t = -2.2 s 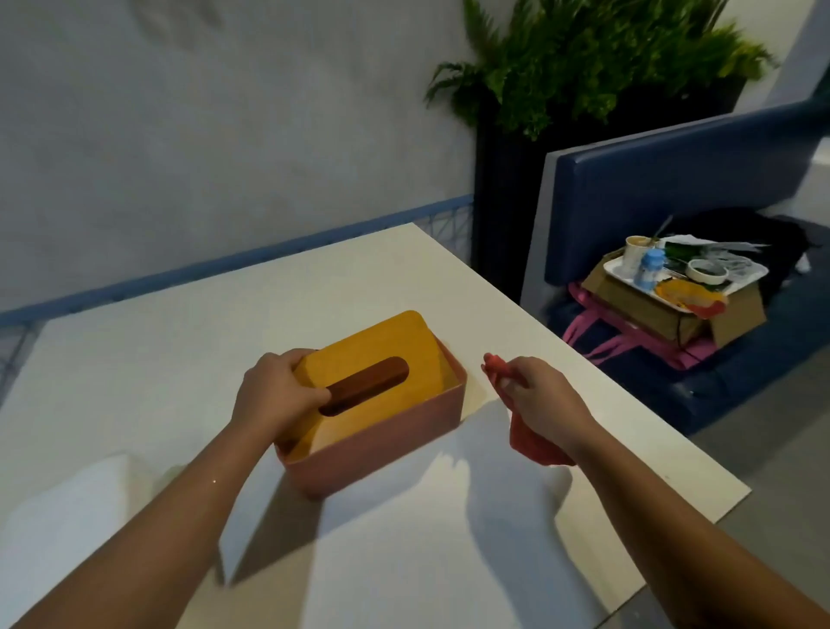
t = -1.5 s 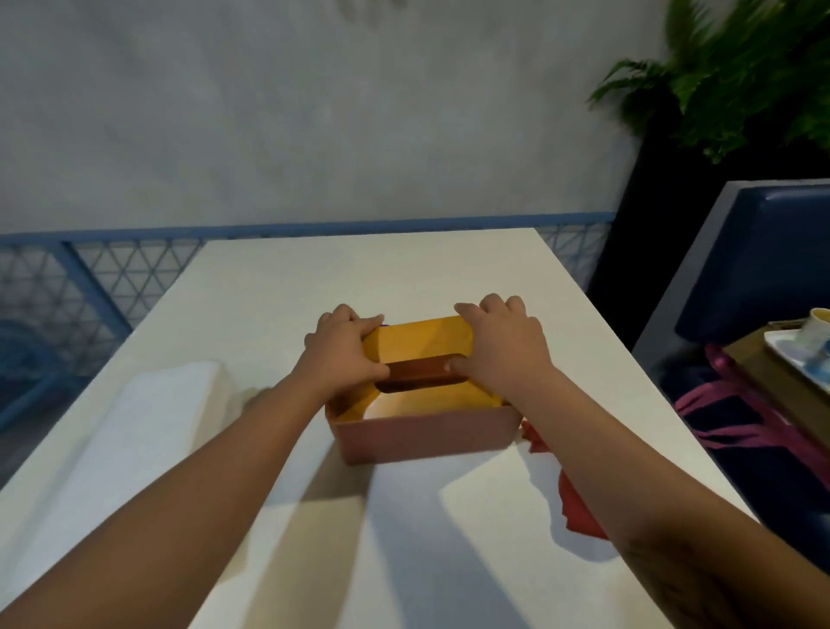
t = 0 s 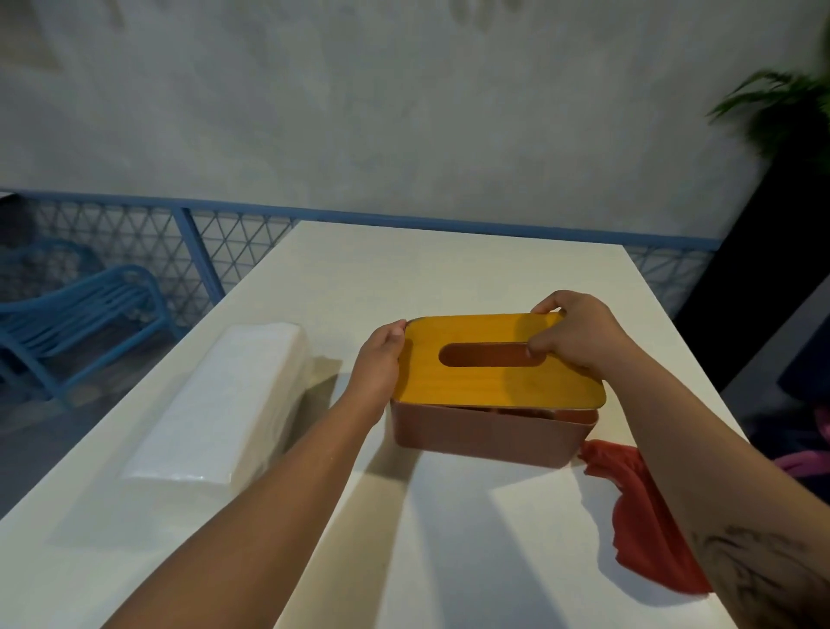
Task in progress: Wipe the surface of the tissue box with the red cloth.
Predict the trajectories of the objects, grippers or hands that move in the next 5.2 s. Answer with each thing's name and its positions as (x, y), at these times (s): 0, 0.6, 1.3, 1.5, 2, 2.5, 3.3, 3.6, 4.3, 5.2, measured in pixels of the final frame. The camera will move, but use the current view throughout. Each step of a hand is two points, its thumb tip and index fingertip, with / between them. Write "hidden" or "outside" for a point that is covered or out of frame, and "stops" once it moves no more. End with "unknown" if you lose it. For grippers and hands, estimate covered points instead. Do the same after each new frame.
reddish-brown tissue box base: (493, 412) (496, 411) (493, 411) (489, 412) (486, 411) (488, 407) (482, 408) (475, 413) stops
red cloth: (645, 516) (645, 516) (645, 516) (645, 516) (645, 516) (645, 516) (601, 500) (484, 484) (378, 502) (384, 545)
left hand: (396, 321)/(403, 317) (397, 335)/(402, 318) (399, 325)/(405, 318) (434, 336)/(409, 317) (443, 348)/(404, 316) (441, 348)/(405, 317) (448, 354)/(420, 314) (452, 358)/(424, 318) (449, 350)/(422, 312) (408, 311)/(383, 287)
right hand: (522, 348)/(533, 308) (535, 350)/(542, 310) (521, 346)/(528, 310) (517, 352)/(528, 318) (516, 348)/(527, 318) (555, 295)/(554, 302) (615, 458)/(610, 457) (525, 462)/(541, 463) (456, 469)/(464, 446) (440, 467)/(447, 442)

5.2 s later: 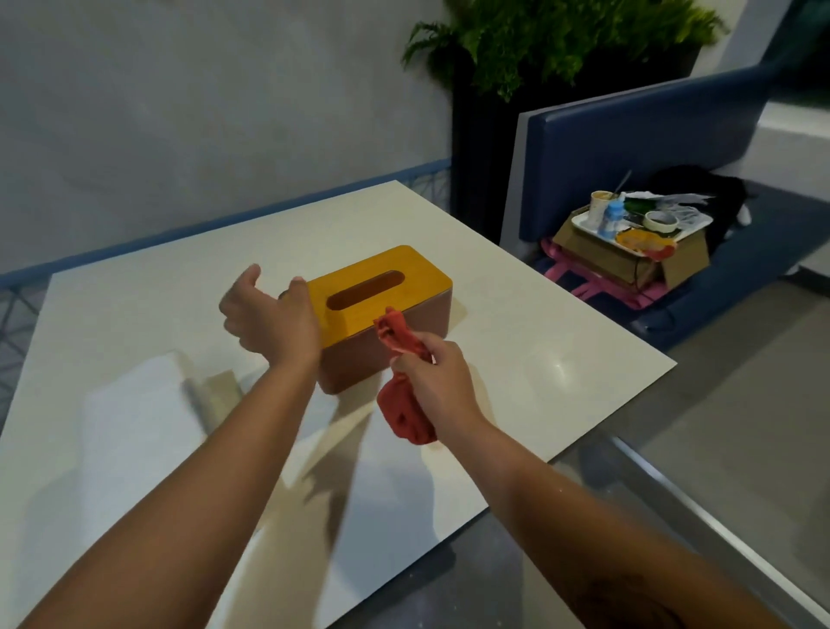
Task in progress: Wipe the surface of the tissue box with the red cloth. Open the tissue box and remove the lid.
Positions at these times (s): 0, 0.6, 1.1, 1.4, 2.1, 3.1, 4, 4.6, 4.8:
yellow slotted lid: (367, 292) (367, 292) (367, 292) (367, 292) (367, 292) (362, 296) (354, 288) (449, 218) (474, 227)
red cloth: (403, 383) (574, 334) (640, 324) (615, 343) (601, 363) (585, 324) stops
left hand: (290, 273)/(252, 266) (559, 308)/(535, 298) (583, 304)/(585, 310) (567, 329)/(551, 332) (502, 337)/(489, 330) (334, 294)/(292, 281) (320, 290)/(282, 278) (410, 208)/(393, 195) (436, 212)/(424, 200)
right hand: (389, 358)/(382, 344) (547, 303)/(530, 282) (615, 288)/(607, 289) (600, 308)/(602, 311) (558, 309)/(558, 292) (386, 274)/(392, 251) (383, 257)/(383, 241) (471, 207)/(482, 178) (493, 219)/(510, 194)

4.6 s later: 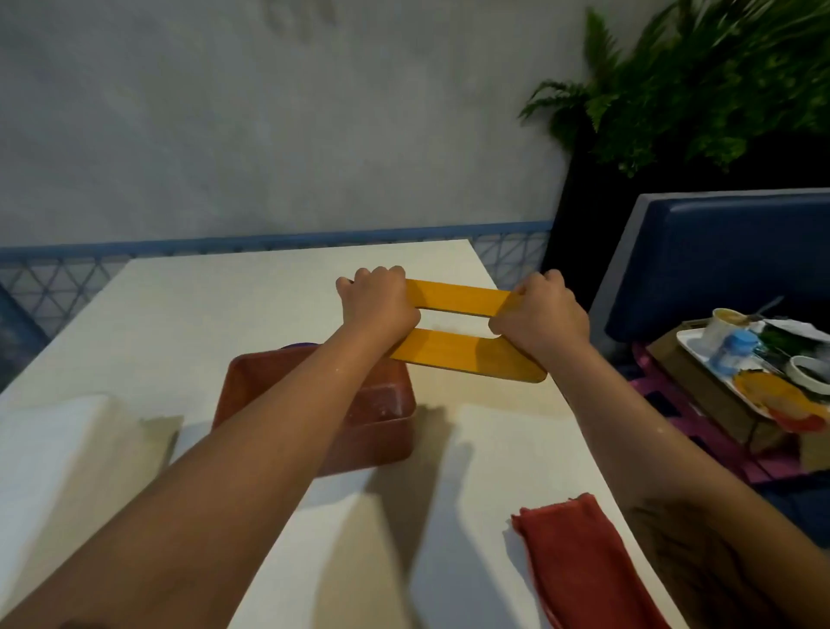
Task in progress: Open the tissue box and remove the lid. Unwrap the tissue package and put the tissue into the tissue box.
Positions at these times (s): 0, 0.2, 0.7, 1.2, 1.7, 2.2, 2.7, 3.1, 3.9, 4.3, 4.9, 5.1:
yellow slotted lid: (456, 326) (494, 340) (498, 390) (494, 397) (470, 383) stops
clear plastic tissue package: (62, 493) (62, 493) (62, 493) (62, 493) (62, 493) (62, 493) (81, 511) (31, 460) (16, 456) (17, 462) (32, 458) (17, 460)
left hand: (414, 301)/(403, 280) (454, 308)/(448, 289) (461, 358)/(460, 340) (461, 363)/(465, 353) (377, 285)/(379, 255) (34, 357)/(39, 335) (0, 430)/(4, 478) outside outside outside outside outside
right hand: (491, 319)/(520, 285) (522, 337)/(559, 309) (516, 388)/(554, 366) (516, 379)/(550, 364) (421, 288)/(432, 292) (90, 366)/(127, 337) (50, 423)/(104, 450) outside/(40, 363) outside/(22, 350) outside outside outside

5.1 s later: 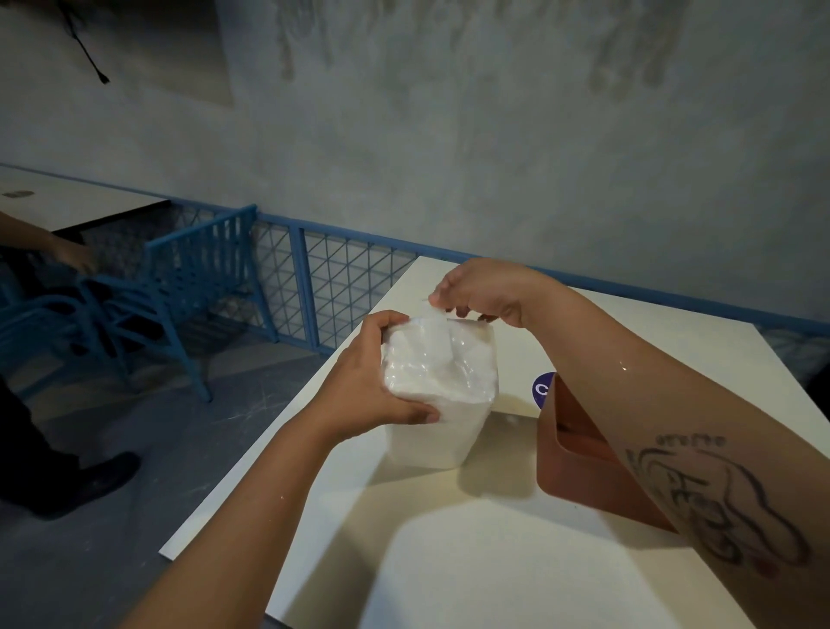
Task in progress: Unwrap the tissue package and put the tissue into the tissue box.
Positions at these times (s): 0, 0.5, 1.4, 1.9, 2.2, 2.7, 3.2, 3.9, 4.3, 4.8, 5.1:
clear plastic tissue package: (438, 393) (434, 385) (440, 383) (434, 385) (435, 386) (433, 390) (438, 397) (446, 410) (452, 410) stops
left hand: (437, 418)/(409, 319) (434, 370)/(410, 299) (453, 331)/(437, 288) (419, 294)/(417, 304) (374, 276)/(391, 292) (427, 355)/(433, 323) (417, 379)/(415, 363) (414, 395)/(405, 372) (420, 388)/(422, 347) (439, 429)/(428, 304) (443, 439)/(428, 308)
right hand: (428, 299)/(430, 306) (421, 332)/(432, 335) (484, 287)/(475, 277) (488, 306)/(478, 308) (514, 317)/(496, 306) (472, 346)/(447, 317) (466, 326)/(469, 323) (497, 362)/(502, 355) (472, 335)/(466, 346) (449, 342)/(437, 302) (453, 339)/(448, 322)

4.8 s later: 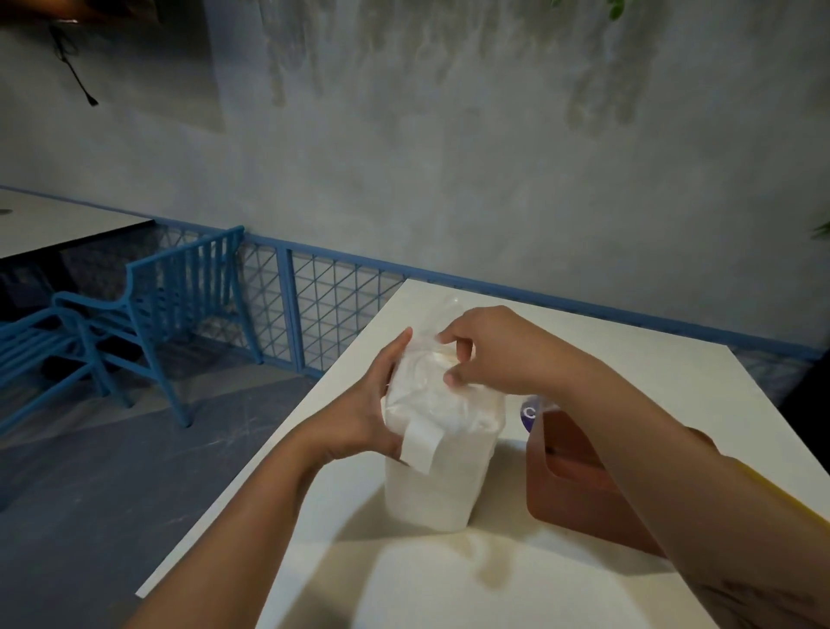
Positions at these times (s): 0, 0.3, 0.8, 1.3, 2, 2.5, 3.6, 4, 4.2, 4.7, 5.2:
clear plastic tissue package: (441, 438) (445, 443) (442, 445) (443, 448) (434, 471) (446, 469) (456, 468) (455, 476) (455, 476) (447, 461) (434, 454)
left hand: (430, 457)/(419, 331) (435, 467)/(419, 335) (429, 467)/(418, 343) (423, 483)/(414, 345) (435, 365)/(431, 382) (426, 347)/(425, 366) (428, 398)/(408, 351) (442, 518)/(433, 386) (446, 509)/(432, 391) (435, 491)/(421, 367) (429, 476)/(415, 365)
right hand: (440, 369)/(428, 329) (444, 366)/(438, 349) (442, 365)/(442, 360) (442, 382)/(440, 368) (421, 419)/(421, 385) (430, 421)/(423, 366) (441, 385)/(446, 379) (442, 388)/(450, 387) (447, 388)/(446, 384) (431, 368)/(431, 361) (429, 384)/(425, 355)

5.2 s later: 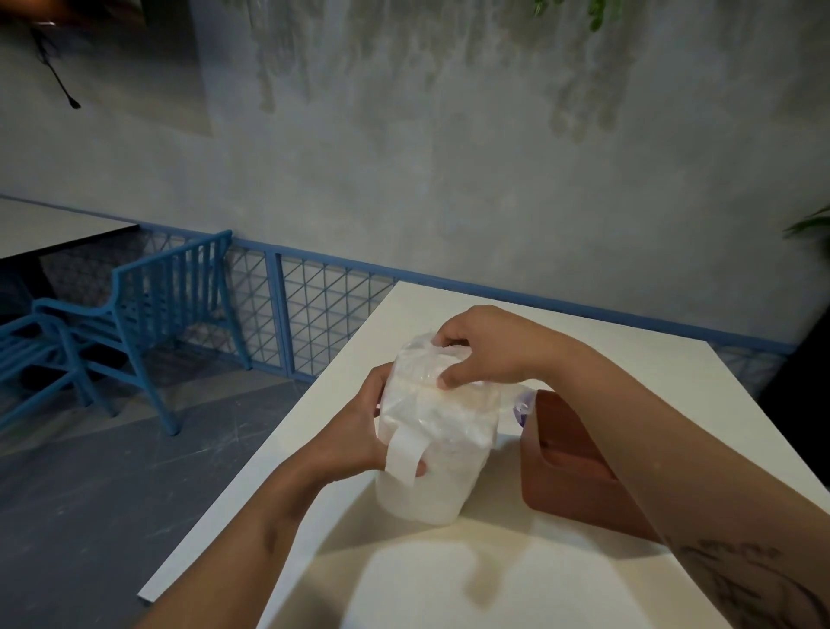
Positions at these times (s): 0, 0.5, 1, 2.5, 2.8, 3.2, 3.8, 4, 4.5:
clear plastic tissue package: (436, 444) (432, 436) (434, 431) (437, 390) (444, 405) (425, 432) (479, 467) stops
stack of white tissues: (431, 361) (413, 360) (415, 348) (472, 314) (612, 334) (762, 488) (721, 627) outside outside
left hand: (430, 465)/(414, 360) (426, 470)/(420, 372) (431, 455)/(414, 359) (435, 411)/(417, 354) (437, 415)/(419, 379) (398, 481)/(402, 435) outside/(577, 518) outside/(566, 544) outside/(556, 546)
right hand: (429, 376)/(424, 350) (411, 360)/(403, 334) (409, 370)/(400, 304) (496, 284)/(496, 240) (661, 311)/(671, 250) outside outside/(805, 584) outside/(767, 595) outside/(749, 589)

